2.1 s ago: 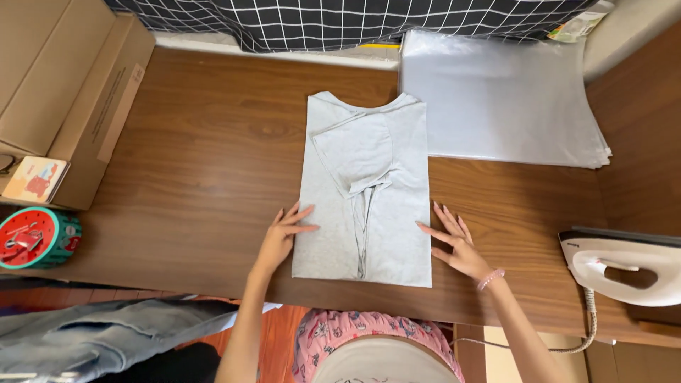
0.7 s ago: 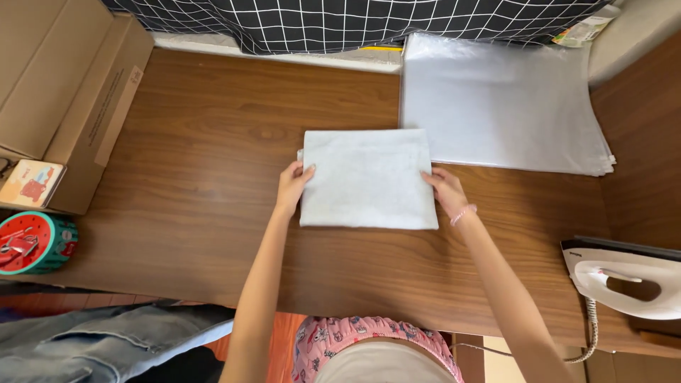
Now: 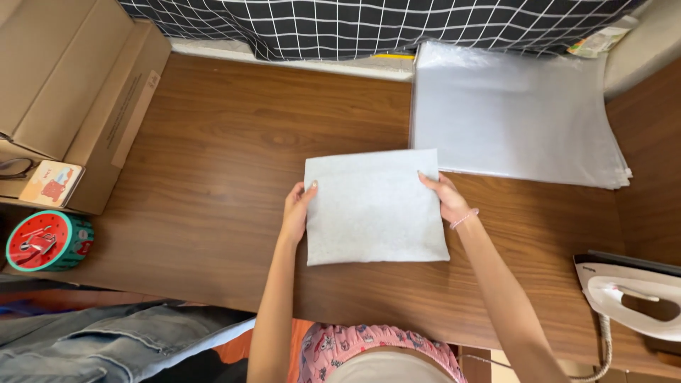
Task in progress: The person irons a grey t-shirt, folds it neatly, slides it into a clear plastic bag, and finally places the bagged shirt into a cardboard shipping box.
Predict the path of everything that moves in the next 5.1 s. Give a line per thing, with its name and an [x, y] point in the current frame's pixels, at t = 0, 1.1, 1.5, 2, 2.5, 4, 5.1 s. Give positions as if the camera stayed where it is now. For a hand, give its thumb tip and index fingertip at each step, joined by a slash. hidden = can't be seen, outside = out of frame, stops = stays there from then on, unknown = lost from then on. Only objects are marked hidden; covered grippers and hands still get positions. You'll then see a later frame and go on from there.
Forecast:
light grey t-shirt: [375, 207] [374, 208] [375, 210] [375, 211] [373, 211] [263, 176] [263, 176]
clear plastic zip bag: hidden hidden hidden hidden hidden [509, 114] [451, 149]
left hand: [316, 184]/[317, 185] [352, 231]/[343, 210] [375, 188]/[370, 170] [321, 192]/[307, 172] [312, 207]/[300, 200] [364, 169]/[363, 150] [394, 151]/[391, 150]
right hand: [411, 174]/[414, 167] [418, 229]/[429, 208] [375, 191]/[372, 170] [430, 204]/[442, 186] [423, 224]/[429, 219] [420, 169]/[431, 160] [408, 169]/[403, 161]

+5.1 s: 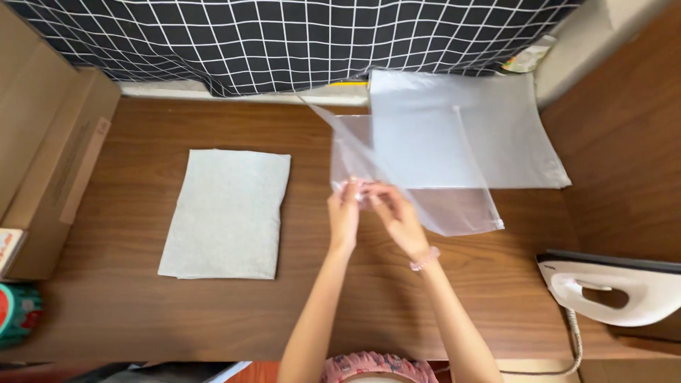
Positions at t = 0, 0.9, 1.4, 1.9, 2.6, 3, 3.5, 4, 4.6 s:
clear plastic zip bag: [410, 173] [417, 180] [466, 190] [405, 183] [401, 179] [390, 175] [378, 185] [379, 216] [473, 183]
left hand: [356, 180]/[355, 177] [407, 177]/[404, 183] [400, 197]/[394, 197] [349, 215]/[356, 224] [364, 221]/[371, 236] [303, 207]/[299, 226] [366, 218]/[368, 221] [337, 234]/[332, 234] [338, 187]/[355, 177]
right hand: [371, 197]/[366, 190] [476, 219]/[475, 218] [460, 226]/[460, 227] [395, 214]/[392, 231] [372, 227]/[370, 241] [473, 226]/[474, 240] [443, 233]/[450, 249] [419, 197]/[429, 191] [523, 186]/[512, 154]

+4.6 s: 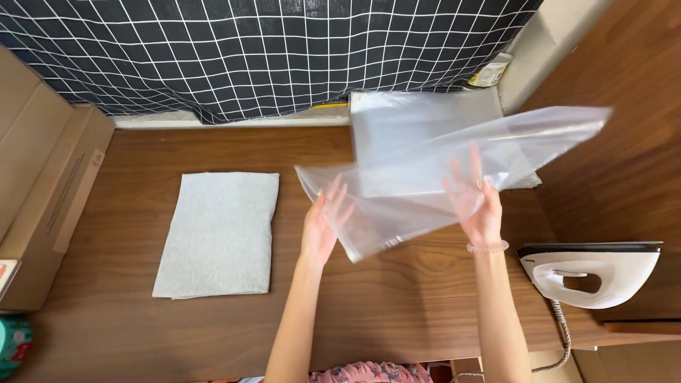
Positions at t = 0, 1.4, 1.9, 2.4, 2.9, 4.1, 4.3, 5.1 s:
light grey t-shirt: [219, 234] [219, 234] [219, 234] [221, 231] [235, 236] [249, 234] [251, 233] [268, 226]
clear plastic zip bag: [442, 179] [432, 212] [413, 197] [393, 189] [392, 188] [377, 190] [376, 192] [370, 187]
left hand: [322, 192]/[337, 182] [369, 225]/[372, 237] [307, 215]/[306, 219] [279, 229]/[259, 211] [290, 245]/[275, 223] [258, 285]/[232, 283] [238, 282]/[232, 295] [303, 247]/[304, 243]
right hand: [484, 177]/[473, 151] [385, 240]/[387, 228] [366, 217]/[365, 204] [314, 228]/[306, 214] [311, 227]/[306, 208] [331, 271]/[330, 253] [333, 268]/[333, 251] [338, 265]/[345, 263]

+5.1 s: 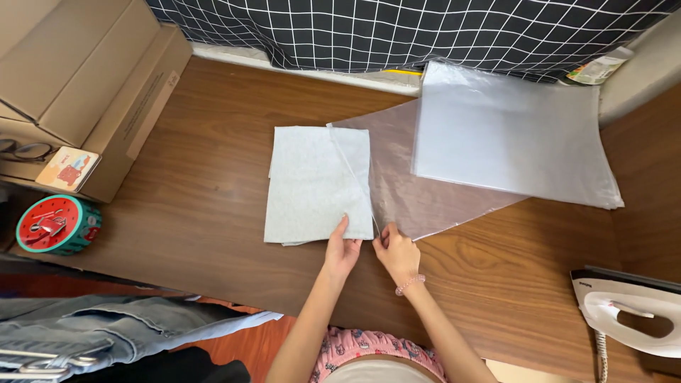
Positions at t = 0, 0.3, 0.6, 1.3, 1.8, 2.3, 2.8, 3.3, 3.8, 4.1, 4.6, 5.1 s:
light grey t-shirt: [319, 185] [326, 184] [328, 185] [343, 188] [349, 192] [369, 226] [402, 256] [358, 245] [354, 248] [355, 243] [361, 226] [360, 226]
clear plastic zip bag: [430, 170] [432, 169] [430, 172] [436, 170] [437, 171] [415, 177] [422, 175] [345, 157] [338, 156] stops
left hand: [348, 214]/[349, 210] [357, 209]/[354, 208] [360, 206]/[359, 208] [380, 216]/[383, 219] [378, 222]/[389, 226] [330, 181]/[327, 180] [346, 210]/[342, 207] [285, 228]/[287, 230] [278, 237]/[282, 237] [279, 244]/[281, 244] [285, 234]/[279, 230] [394, 228]/[394, 208]
right hand: [377, 241]/[384, 240] [379, 238]/[387, 239] [378, 248]/[379, 246] [390, 238]/[392, 240] [386, 221]/[388, 223] [413, 249]/[421, 228] [466, 252]/[468, 252] [421, 213]/[423, 209] [339, 249]/[332, 231] [319, 223]/[314, 199] [354, 233]/[348, 207] [431, 206]/[429, 212]

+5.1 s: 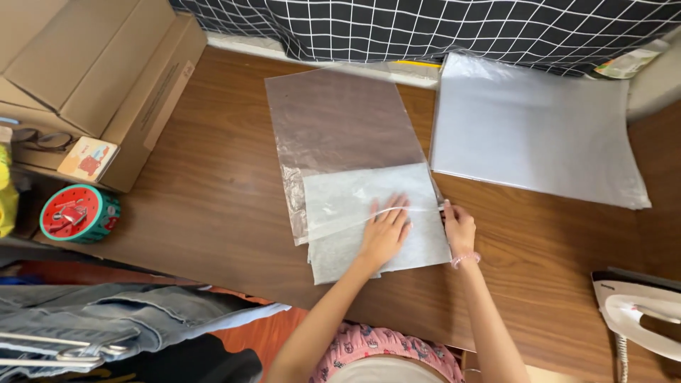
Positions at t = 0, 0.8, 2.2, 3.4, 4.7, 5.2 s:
light grey t-shirt: [376, 221] [363, 187] [361, 117] [356, 105] [355, 122] [355, 122]
left hand: [409, 225]/[410, 205] [393, 171]/[392, 153] [395, 156]/[397, 139] [383, 166]/[378, 147] [445, 210]/[441, 225] [395, 215]/[391, 223]
right hand: [446, 203]/[444, 208] [441, 207]/[437, 208] [433, 201]/[439, 213] [451, 203]/[450, 211] [437, 202]/[440, 222] [455, 205]/[465, 227]

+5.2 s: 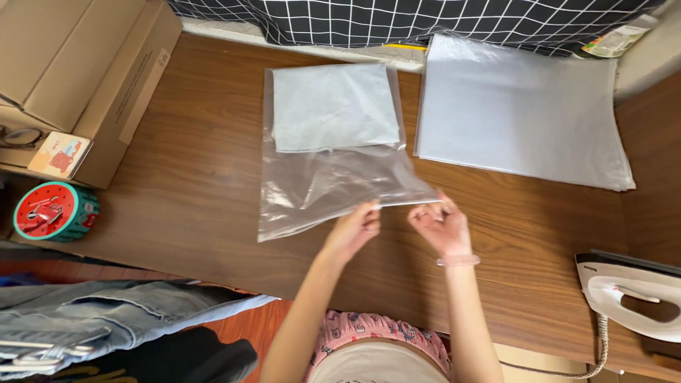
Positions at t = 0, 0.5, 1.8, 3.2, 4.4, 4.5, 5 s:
light grey t-shirt: [334, 107] [334, 107] [337, 141] [329, 166] [332, 194] [332, 196] [334, 200]
clear plastic zip bag: [339, 147] [349, 149] [347, 186] [330, 174] [333, 195] [333, 197] [335, 201]
left hand: [378, 204]/[375, 212] [287, 237]/[287, 247] [275, 185]/[278, 186] [261, 192]/[259, 196] [254, 208]/[255, 216] [254, 209]/[255, 218] [257, 210]/[253, 210]
right hand: [439, 192]/[450, 214] [459, 197]/[467, 220] [427, 176]/[427, 173] [399, 182]/[405, 185] [413, 203]/[422, 201] [412, 205]/[423, 201] [413, 217]/[417, 205]

